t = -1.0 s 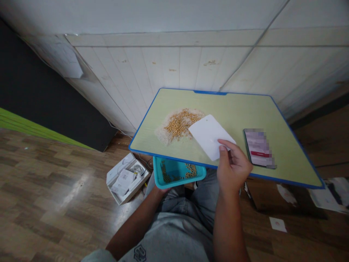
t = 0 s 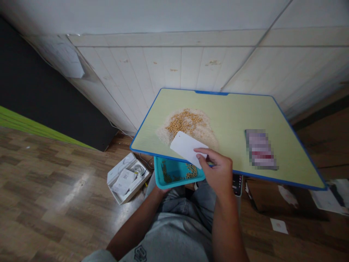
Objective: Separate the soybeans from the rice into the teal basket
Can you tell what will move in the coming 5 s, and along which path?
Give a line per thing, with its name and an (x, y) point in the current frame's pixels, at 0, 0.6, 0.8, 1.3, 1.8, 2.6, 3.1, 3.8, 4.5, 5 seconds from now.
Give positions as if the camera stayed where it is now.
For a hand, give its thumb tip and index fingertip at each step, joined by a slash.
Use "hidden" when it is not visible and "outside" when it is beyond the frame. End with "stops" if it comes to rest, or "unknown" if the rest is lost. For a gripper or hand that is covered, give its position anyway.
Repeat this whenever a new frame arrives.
white plastic scraper card: (189, 149) (209, 139) (218, 135) (210, 135) (207, 137) (203, 139) (201, 140) (200, 141) (197, 143) (188, 143)
right hand: (200, 154)/(194, 151) (214, 147)/(211, 143) (222, 144)/(218, 141) (218, 143)/(212, 140) (216, 145)/(209, 142) (212, 148)/(205, 147) (211, 148)/(204, 148) (210, 149)/(203, 148) (208, 150)/(200, 151) (201, 148)/(193, 152)

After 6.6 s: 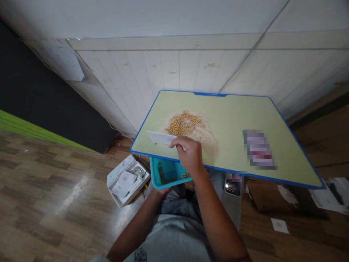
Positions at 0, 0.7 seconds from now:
white plastic scraper card: (165, 139) (166, 153)
right hand: (178, 143)/(168, 149) (187, 154)/(177, 163)

